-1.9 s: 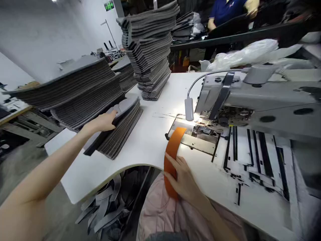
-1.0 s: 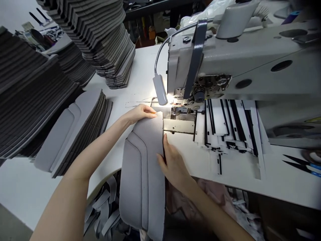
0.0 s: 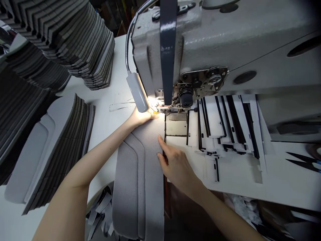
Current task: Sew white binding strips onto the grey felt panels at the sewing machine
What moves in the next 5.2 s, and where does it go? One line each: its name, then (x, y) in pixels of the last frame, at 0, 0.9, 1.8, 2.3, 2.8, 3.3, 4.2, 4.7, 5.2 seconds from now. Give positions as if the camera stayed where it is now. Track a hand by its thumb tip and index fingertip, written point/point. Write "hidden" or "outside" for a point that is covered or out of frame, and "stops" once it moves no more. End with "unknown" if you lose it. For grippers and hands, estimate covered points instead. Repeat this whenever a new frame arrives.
orange fabric strip: (167, 194) (166, 179) (166, 191) hidden hidden hidden hidden hidden hidden
small grey stitched felt panel: (140, 179) (142, 180) (142, 181) (140, 183) (139, 181) (142, 177) (144, 176) (144, 175) (144, 172)
white binding strip with black edge: hidden hidden (317, 180) (163, 178) (162, 177) (164, 175) (165, 168) stops
left hand: (160, 117)/(153, 113) (157, 129)/(166, 124) (156, 129)/(165, 124) (159, 129)/(163, 129) (163, 130)/(167, 129) (162, 129)/(168, 126) (163, 141)/(169, 133) (164, 146)/(169, 140) (162, 134)/(167, 129)
right hand: (161, 154)/(157, 137) (177, 142)/(174, 140) outside (163, 132)/(165, 120) (170, 162)/(163, 148) (178, 194)/(170, 166) (169, 197)/(167, 165) (170, 196)/(170, 170) (176, 190)/(162, 183)

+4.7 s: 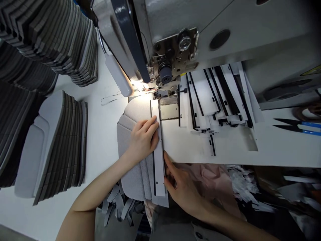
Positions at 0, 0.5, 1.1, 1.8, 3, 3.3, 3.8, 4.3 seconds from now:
small grey stitched felt panel: (139, 159) (139, 156) (138, 155) (138, 155) (135, 134) (132, 123) (131, 115) (129, 111)
white binding strip with black edge: (158, 151) (158, 150) (158, 149) (157, 147) (154, 124) (154, 116) (155, 108) (154, 102)
left hand: (156, 130)/(160, 124) (154, 119)/(158, 114) (153, 116)/(158, 107) (155, 116)/(160, 110) (152, 112)/(159, 107) (153, 117)/(159, 110) (153, 110)/(158, 105) (154, 114)/(159, 110)
right hand: (167, 175)/(164, 151) (170, 168)/(157, 163) (169, 167)/(156, 161) (167, 170)/(164, 146) (158, 159)/(157, 137) (159, 150)/(157, 131) (159, 143)/(157, 127) (160, 132)/(158, 123)

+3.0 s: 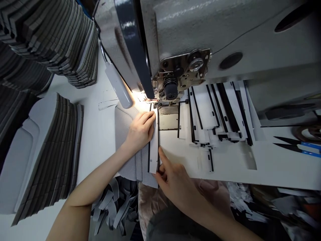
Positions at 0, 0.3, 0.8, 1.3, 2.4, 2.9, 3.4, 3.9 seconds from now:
small grey stitched felt panel: (133, 144) (131, 133) (130, 124) (128, 119) (126, 112) hidden hidden hidden
white binding strip with black edge: (154, 134) (154, 126) (155, 118) (155, 111) hidden hidden hidden hidden
left hand: (152, 122)/(159, 117) (153, 127)/(160, 121) (153, 120)/(159, 115) (154, 124)/(159, 120) (148, 117)/(157, 117) (148, 114)/(153, 115) (146, 109)/(152, 109) (145, 110)/(151, 111)
right hand: (156, 172)/(156, 147) (158, 162)/(156, 142) (158, 154)/(156, 137) (159, 143)/(157, 133) (169, 131)/(156, 126) (166, 123)/(154, 113) (164, 125)/(155, 115) (162, 126)/(155, 115)

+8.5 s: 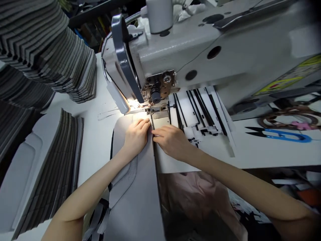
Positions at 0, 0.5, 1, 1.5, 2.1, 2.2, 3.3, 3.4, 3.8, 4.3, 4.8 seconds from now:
large grey stitched felt panel: (134, 184) (133, 188) (132, 191) (130, 187) (131, 180) (130, 177) (129, 162) (129, 160) (130, 151) (128, 144) (125, 134)
white binding strip with black edge: hidden hidden (158, 177) (156, 180) (155, 172) (154, 169) (151, 144) (151, 141) (151, 134) (151, 128) (150, 121)
left hand: (146, 128)/(152, 125) (143, 129)/(152, 125) (142, 127)/(149, 122) (147, 133)/(153, 128) (146, 135)/(153, 128) (146, 132)/(153, 126) (148, 124)/(152, 124) (148, 122)/(151, 124) (149, 128)/(152, 130) (149, 122)/(151, 125) (148, 122)/(151, 125)
right hand: (158, 136)/(158, 142) (197, 106)/(195, 109) (165, 212)/(156, 216) (158, 177)/(152, 156) (159, 171)/(154, 146) (158, 168)/(153, 145) (155, 153)/(153, 135) (155, 158)/(154, 136) (156, 150)/(152, 132) (154, 157)/(156, 133) (152, 150)/(154, 125)

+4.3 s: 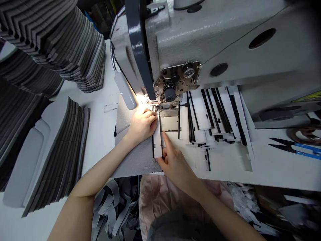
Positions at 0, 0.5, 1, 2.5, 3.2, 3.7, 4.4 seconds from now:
large grey stitched felt panel: (132, 141) (130, 130) (128, 123) (126, 119) (124, 112) (123, 110) (123, 110)
white binding strip with black edge: (157, 126) (157, 119) (157, 115) (156, 110) hidden hidden hidden
left hand: (156, 119)/(157, 123) (154, 120)/(158, 123) (156, 120)/(157, 124) (151, 121)/(158, 121) (146, 117)/(155, 118) (149, 110)/(154, 112) (147, 110)/(152, 114)
right hand: (158, 157)/(163, 132) (157, 150)/(161, 124) (158, 139)/(167, 115) (166, 133)/(156, 129) (163, 123)/(156, 114) (162, 125)/(157, 118) (162, 126)/(156, 118)

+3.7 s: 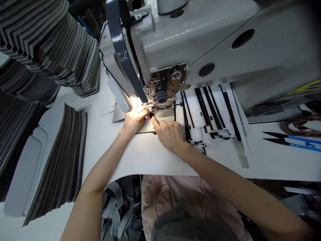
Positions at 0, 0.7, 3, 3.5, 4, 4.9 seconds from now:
small grey stitched felt panel: (33, 156) (33, 156) (33, 156) (33, 156) (40, 153) (131, 187)
left hand: (145, 112)/(150, 113) (143, 112)/(149, 115) outside (120, 168)/(122, 160) (52, 166)/(47, 155) (131, 143)/(131, 142)

